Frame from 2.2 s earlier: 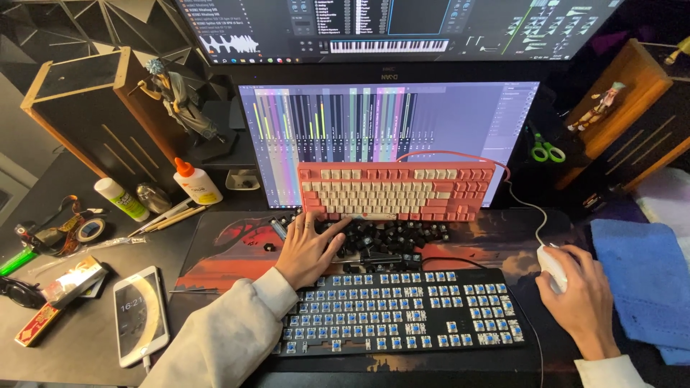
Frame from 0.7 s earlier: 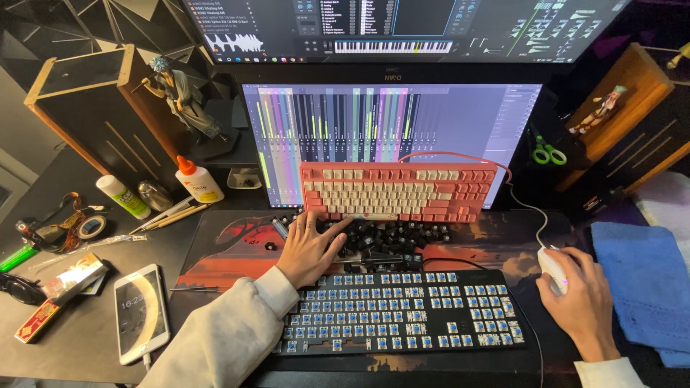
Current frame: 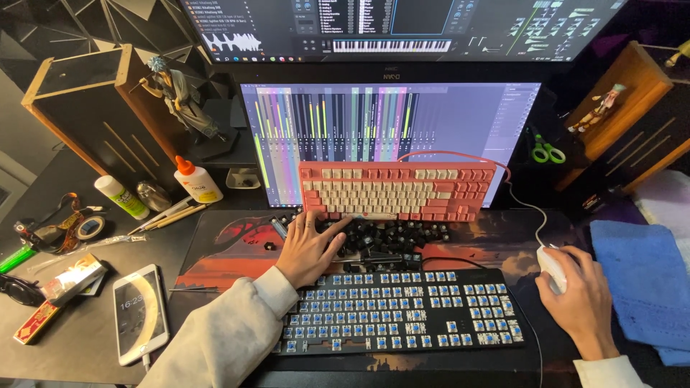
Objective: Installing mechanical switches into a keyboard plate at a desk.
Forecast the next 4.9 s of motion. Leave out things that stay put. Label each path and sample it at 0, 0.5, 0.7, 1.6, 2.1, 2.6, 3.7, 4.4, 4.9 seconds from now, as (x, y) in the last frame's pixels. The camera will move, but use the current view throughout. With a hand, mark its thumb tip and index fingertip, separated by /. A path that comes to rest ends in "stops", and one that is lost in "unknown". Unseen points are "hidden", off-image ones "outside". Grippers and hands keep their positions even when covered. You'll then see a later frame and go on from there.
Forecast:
black-handled screwdriver: (384, 261) (384, 261) (384, 261) (384, 261) (384, 261) (370, 265) (440, 317) (477, 348) (495, 358)
white wired mouse: (554, 269) (556, 265) (556, 265) (558, 265) (557, 264) (567, 281) stops
left hand: (341, 237)/(349, 213) (342, 237)/(350, 213) (343, 237)/(350, 213) (344, 238)/(350, 214) (329, 230)/(334, 215) (256, 254)/(259, 246) (237, 248)/(240, 245) (335, 314)/(337, 310) (346, 306)/(346, 307)
right hand: (546, 276)/(547, 253) (547, 271)/(549, 247) (547, 271)/(552, 247) (547, 272)/(552, 250) (548, 263)/(557, 245) (395, 270)/(394, 259) (461, 306)/(464, 283) (502, 342)/(500, 314) (521, 359)/(516, 324)

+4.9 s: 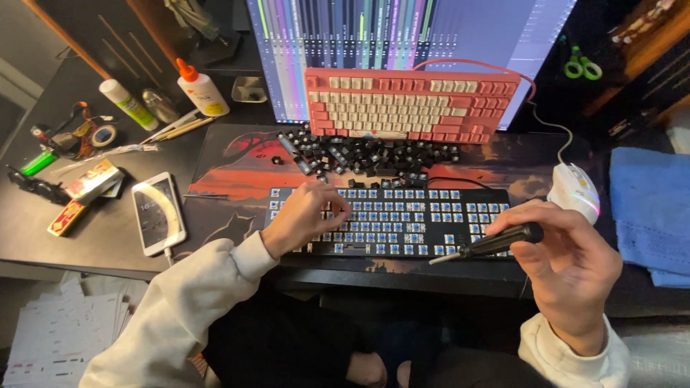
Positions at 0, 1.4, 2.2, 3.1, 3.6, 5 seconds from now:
black-handled screwdriver: (487, 246) (501, 269) (498, 280) (395, 204) (381, 196) (408, 202)
left hand: (350, 214)/(350, 215) (360, 219)/(355, 213) (347, 194)/(352, 201) (349, 216)/(351, 212) (347, 219)/(350, 211) (344, 210)/(349, 208)
right hand: (513, 247)/(515, 218) (530, 274)/(528, 244) (525, 283)/(522, 252) (408, 199)/(404, 185) (397, 186)/(391, 177) (419, 188)/(411, 181)

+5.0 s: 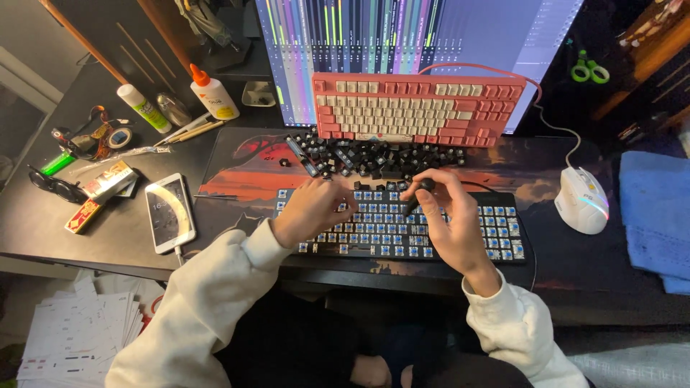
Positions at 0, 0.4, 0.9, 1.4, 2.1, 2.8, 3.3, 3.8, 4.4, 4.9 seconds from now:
black-handled screwdriver: (413, 203) (383, 222) (370, 223) (366, 221) (372, 214) (368, 218) (369, 210) (368, 197) (366, 207) (361, 215)
left hand: (350, 211)/(355, 209) (332, 211)/(335, 208) (329, 211)/(333, 209) (333, 213)/(336, 210) stops
right hand: (423, 189)/(416, 181) (376, 221)/(372, 217) (380, 217)/(376, 219) (377, 211)/(366, 217) (367, 223)/(368, 217) (368, 224)/(369, 219) (358, 219)/(362, 217) (354, 216)/(365, 218) (362, 216)/(367, 221) (359, 221)/(366, 219)

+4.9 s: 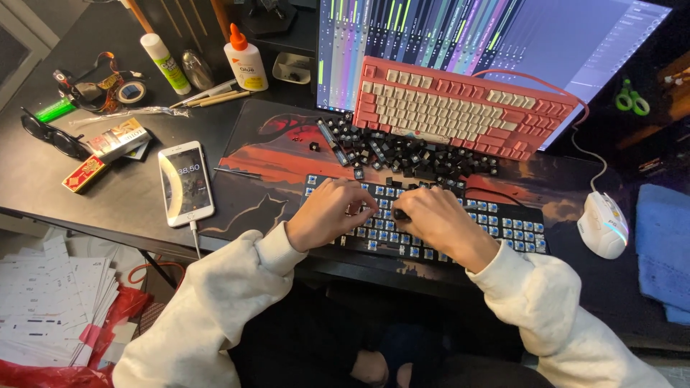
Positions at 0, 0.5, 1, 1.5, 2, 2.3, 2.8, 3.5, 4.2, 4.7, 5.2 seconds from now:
black-handled screwdriver: (399, 214) (400, 200) (393, 194) (393, 199) (393, 203) (422, 188) (451, 206) (431, 227) (431, 224) (434, 214) (408, 179)
left hand: (373, 212)/(374, 210) (372, 212)/(375, 211) (372, 214)/(374, 211) (371, 213)/(372, 211) (371, 213)/(373, 209) (373, 213)/(376, 206) (386, 221)/(388, 213) (378, 212)/(389, 212) (373, 213)/(389, 212) (370, 214)/(389, 212) (383, 198)/(400, 182)
right hand: (396, 220)/(403, 219) (394, 210)/(407, 218) (394, 209)/(398, 210) (394, 210)/(403, 212) (397, 208)/(410, 209) (414, 188)/(409, 187) (437, 203)/(437, 206) (417, 230)/(418, 222) (418, 226)/(418, 218) (421, 212)/(421, 209) (397, 185)/(419, 193)

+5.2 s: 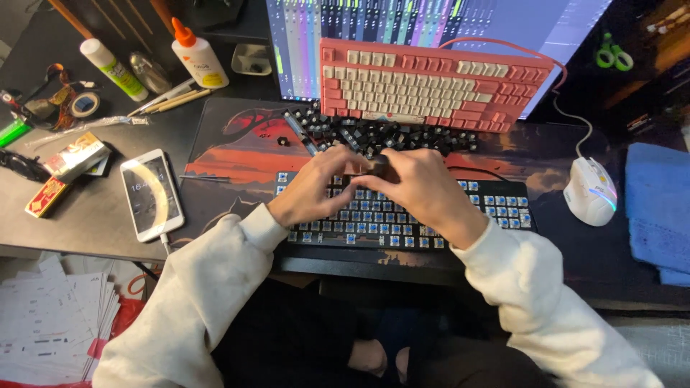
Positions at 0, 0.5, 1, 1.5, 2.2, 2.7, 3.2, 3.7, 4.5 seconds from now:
black-handled screwdriver: (376, 167) (376, 168) (382, 181) (395, 178) (392, 178) (401, 174) (399, 178) (403, 182) hidden
white wired mouse: (591, 191) (591, 191) (602, 171) (598, 181) (592, 184) (590, 185) (579, 187) stops
left hand: (354, 189)/(371, 170) (389, 182)/(372, 169) (399, 191)/(399, 172) (389, 185)/(403, 177) (386, 180)/(383, 179) (394, 188)/(407, 164) (402, 195)/(409, 183) (407, 199)/(410, 185) (362, 129)/(400, 112)
right hand: (362, 175)/(388, 180) (366, 187)/(382, 182) (555, 186)/(579, 150) (584, 184)/(593, 163) (579, 188)/(589, 165) (579, 194)/(591, 161) (570, 192)/(574, 166) (569, 194)/(576, 162) (568, 196)/(571, 166)

